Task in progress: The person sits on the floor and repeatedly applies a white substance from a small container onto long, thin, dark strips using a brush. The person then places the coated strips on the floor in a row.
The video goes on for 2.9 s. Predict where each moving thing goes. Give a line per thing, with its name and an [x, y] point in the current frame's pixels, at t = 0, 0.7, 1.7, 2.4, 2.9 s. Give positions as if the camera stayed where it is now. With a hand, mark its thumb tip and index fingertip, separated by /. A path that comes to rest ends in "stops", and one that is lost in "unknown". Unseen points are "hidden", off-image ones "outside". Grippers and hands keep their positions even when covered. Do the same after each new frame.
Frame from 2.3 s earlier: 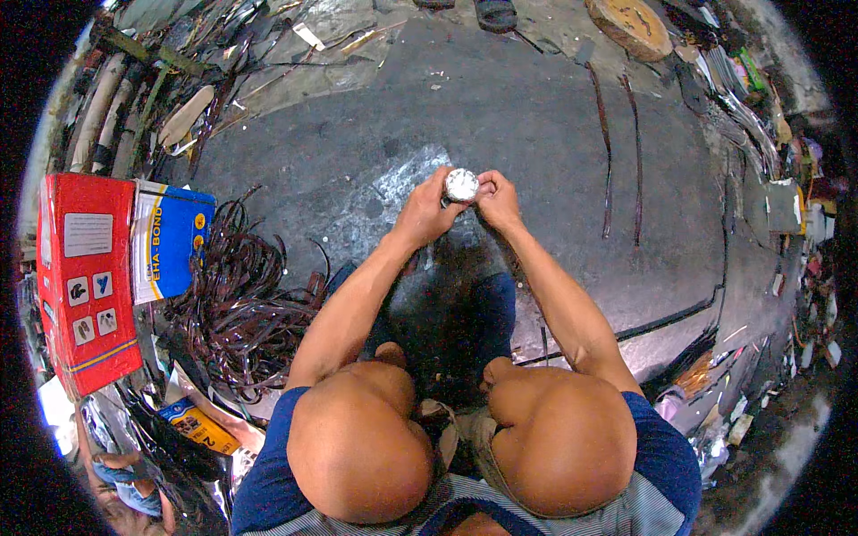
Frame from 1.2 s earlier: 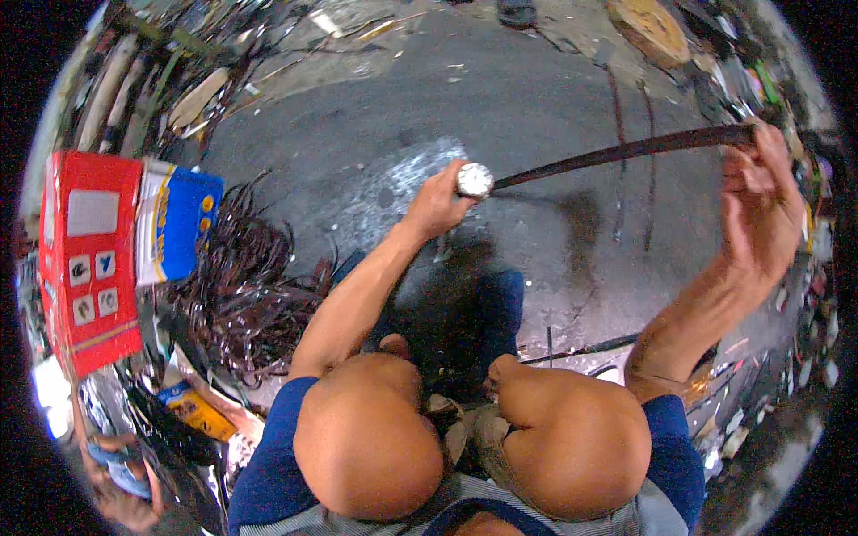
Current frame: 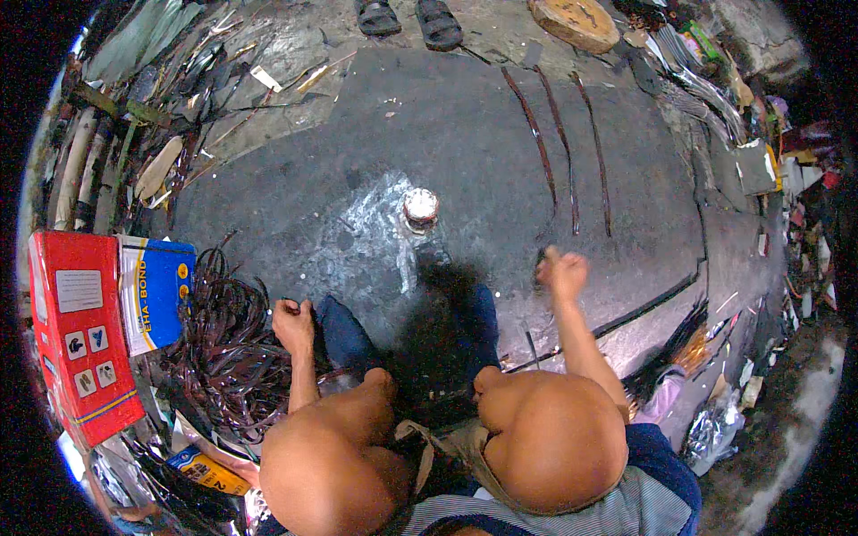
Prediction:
small white-topped cylindrical container: [420, 212] [454, 197] [437, 207] [487, 195] [423, 205]
long thin dark brown strip: hidden [341, 249] [392, 261] [409, 230] [401, 229]
left hand: [303, 307]/[287, 308] [337, 263]/[335, 262] [413, 261]/[415, 245] [402, 236]/[407, 245] [396, 231]/[393, 242]
right hand: [549, 249]/[555, 257] [450, 198]/[453, 193] [423, 230]/[449, 193] [473, 202]/[498, 185] [415, 223]/[433, 190]

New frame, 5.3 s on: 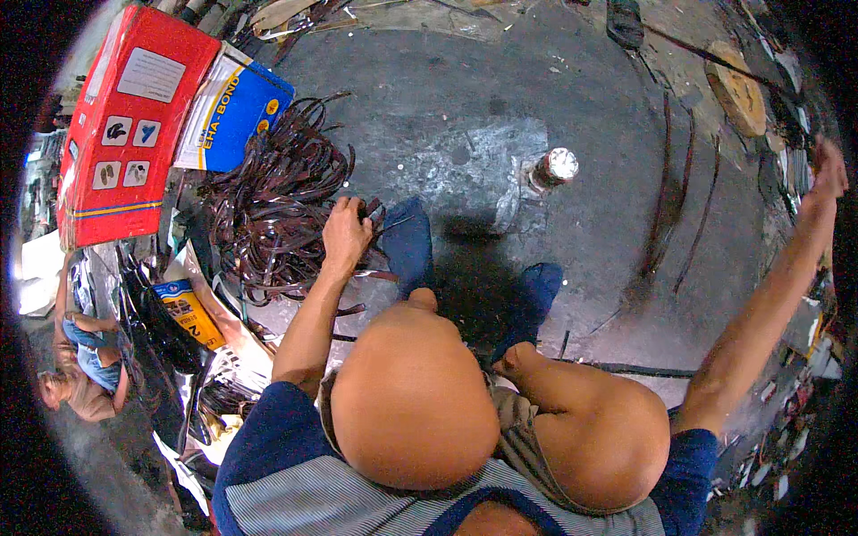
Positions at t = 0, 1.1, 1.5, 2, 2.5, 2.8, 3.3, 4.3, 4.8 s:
small white-topped cylindrical container: [551, 170] [585, 177] [593, 192] [579, 181] [615, 204] [594, 179] [541, 172] [548, 172] [551, 167]
long thin dark brown strip: [717, 63] [644, 150] stops
long thin dark brown strip: [371, 209] [514, 150] [492, 167] [499, 221] [512, 193] [511, 179] [464, 226] [620, 179] hidden
left hand: [366, 217]/[362, 205] [493, 162]/[498, 148] [484, 175]/[494, 166] [518, 199]/[534, 188] [516, 192]/[522, 190] [518, 176]/[515, 179] [538, 181]/[543, 149] [549, 189]/[552, 159] [546, 188]/[548, 157]
right hand: [805, 151]/[801, 145] [576, 176]/[588, 175] [617, 194]/[603, 191] [557, 190]/[597, 173] [603, 204]/[630, 199] [575, 183]/[613, 175] [540, 190]/[563, 163] [664, 188]/[683, 193] unknown

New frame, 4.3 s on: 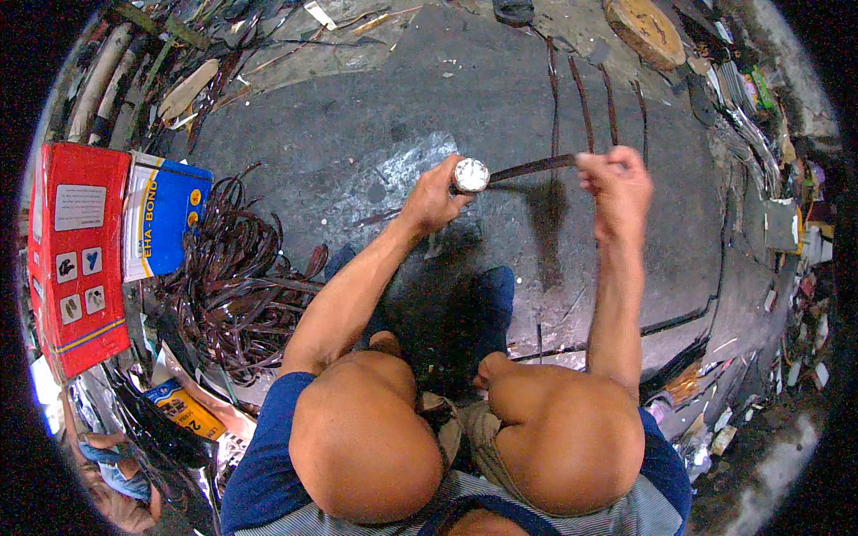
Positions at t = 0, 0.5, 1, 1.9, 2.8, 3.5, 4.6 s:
small white-topped cylindrical container: [468, 178] [469, 172] [469, 176] [465, 167] [473, 180] [519, 172] [462, 176]
long thin dark brown strip: [530, 167] hidden hidden [531, 113] stops
long thin dark brown strip: hidden hidden [316, 261] [380, 177] [428, 240] [457, 195] [479, 186]
left hand: [471, 196]/[465, 166] [467, 197]/[460, 165] [316, 276]/[310, 262] [366, 199]/[370, 183] [429, 220]/[440, 202] [442, 196]/[437, 197] [469, 194]/[458, 161]

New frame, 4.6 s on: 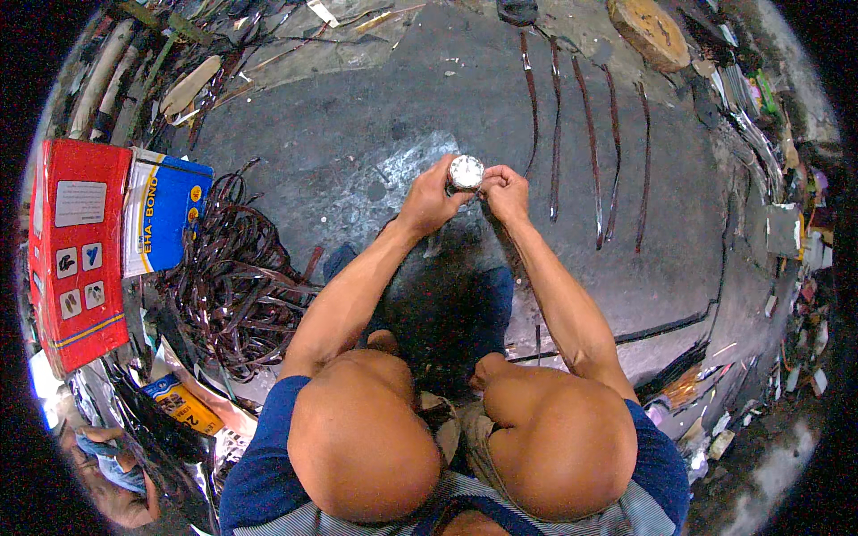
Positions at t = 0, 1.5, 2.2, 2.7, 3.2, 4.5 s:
small white-topped cylindrical container: [464, 176] [459, 175] [459, 175] [507, 168] [486, 183] [464, 179]
long thin dark brown strip: [481, 186] [590, 73] [502, 117] [510, 115] stops
long thin dark brown strip: hidden hidden hidden [436, 190] [430, 233] [340, 266]
left hand: [470, 194]/[461, 161] [330, 251]/[320, 230] [221, 264]/[219, 263] [420, 202]/[423, 192] [436, 214]/[446, 201] [467, 198]/[462, 161]

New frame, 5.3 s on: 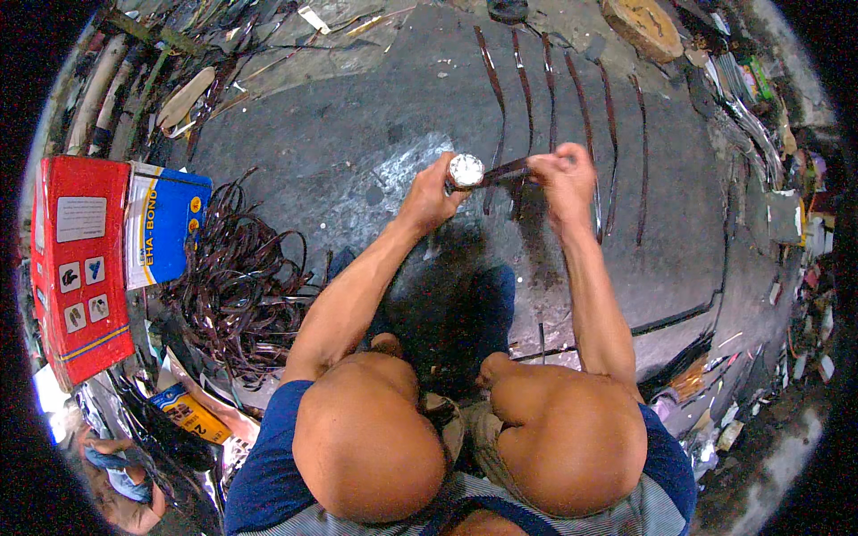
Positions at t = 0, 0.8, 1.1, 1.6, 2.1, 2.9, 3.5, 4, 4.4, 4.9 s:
small white-topped cylindrical container: [464, 173] [461, 175] [461, 175] [461, 175] [448, 169] [461, 183] [511, 152] [464, 179] stops
long thin dark brown strip: [505, 170] [657, 127] [725, 95] [698, 179] stops
long thin dark brown strip: hidden hidden hidden [312, 265] [372, 164] [424, 238] [458, 192] [471, 190] [483, 188] [549, 163]
left hand: [467, 191]/[461, 163] [470, 207]/[461, 154] [349, 253]/[323, 227] [321, 285]/[316, 280] [371, 191]/[370, 184] [427, 218]/[441, 201] [444, 195]/[440, 196] [457, 197]/[454, 165] [468, 196]/[462, 166] [466, 192]/[459, 164]

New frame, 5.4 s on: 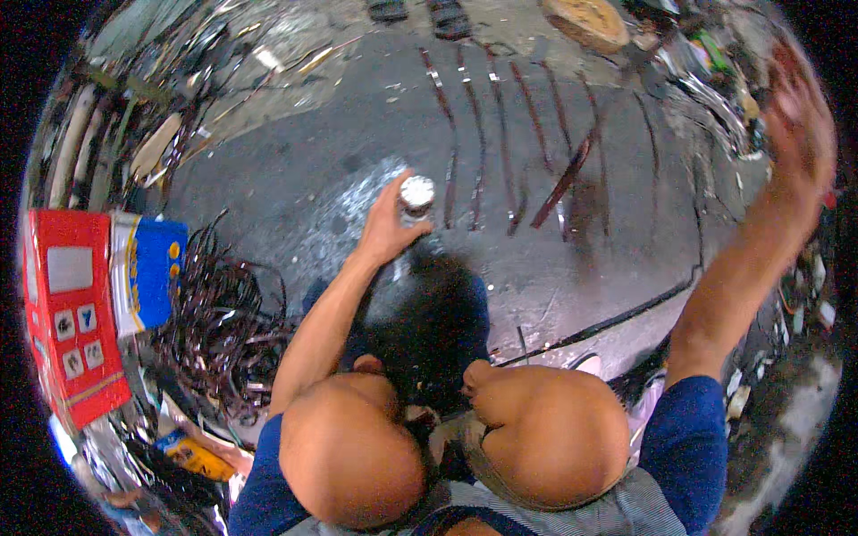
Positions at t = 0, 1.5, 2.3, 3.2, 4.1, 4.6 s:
small white-topped cylindrical container: [416, 197] [416, 197] [475, 176] [439, 206] [428, 195] [420, 197]
long thin dark brown strip: hidden [272, 258] [307, 253] [312, 297] [407, 215] [444, 207]
left hand: [422, 218]/[404, 176] [344, 222]/[337, 219] [385, 219]/[378, 217] [395, 255]/[405, 231] [405, 215]/[402, 216] [436, 217]/[423, 184]

